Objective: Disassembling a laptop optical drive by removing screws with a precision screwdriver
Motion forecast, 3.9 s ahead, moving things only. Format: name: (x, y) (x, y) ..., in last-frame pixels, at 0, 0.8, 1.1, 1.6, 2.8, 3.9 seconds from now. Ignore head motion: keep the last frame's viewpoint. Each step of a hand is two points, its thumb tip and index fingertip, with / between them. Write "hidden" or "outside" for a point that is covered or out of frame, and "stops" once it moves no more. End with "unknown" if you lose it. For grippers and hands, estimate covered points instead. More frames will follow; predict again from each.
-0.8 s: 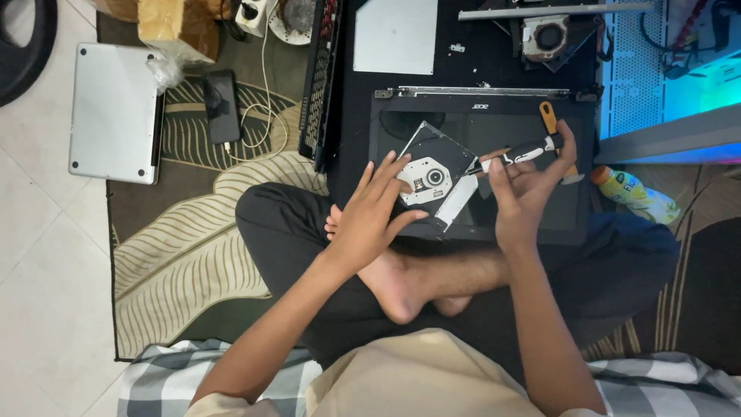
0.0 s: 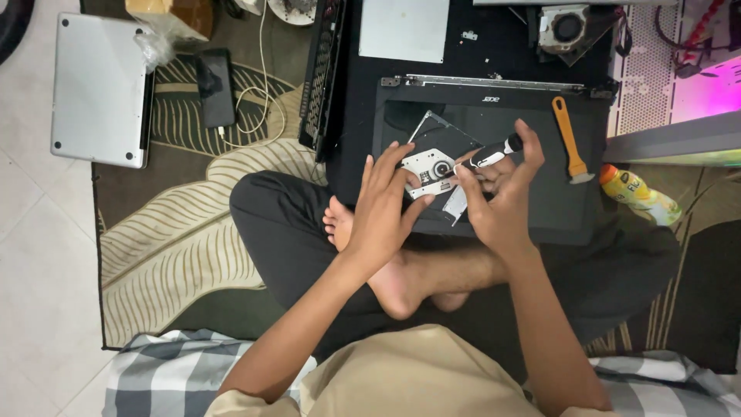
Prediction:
black and white precision screwdriver: (484, 158) (455, 166) (447, 169) (446, 171) (453, 171) (501, 167)
left hand: (433, 196)/(416, 190) (429, 198)/(415, 191) (429, 199)/(415, 192) (431, 198)/(416, 193) (429, 200)/(415, 193) (428, 197)/(428, 181)
right hand: (460, 168)/(521, 122) (446, 180)/(476, 134) (437, 186)/(455, 144) (443, 188)/(454, 146) (447, 190)/(473, 146) (472, 194)/(516, 165)

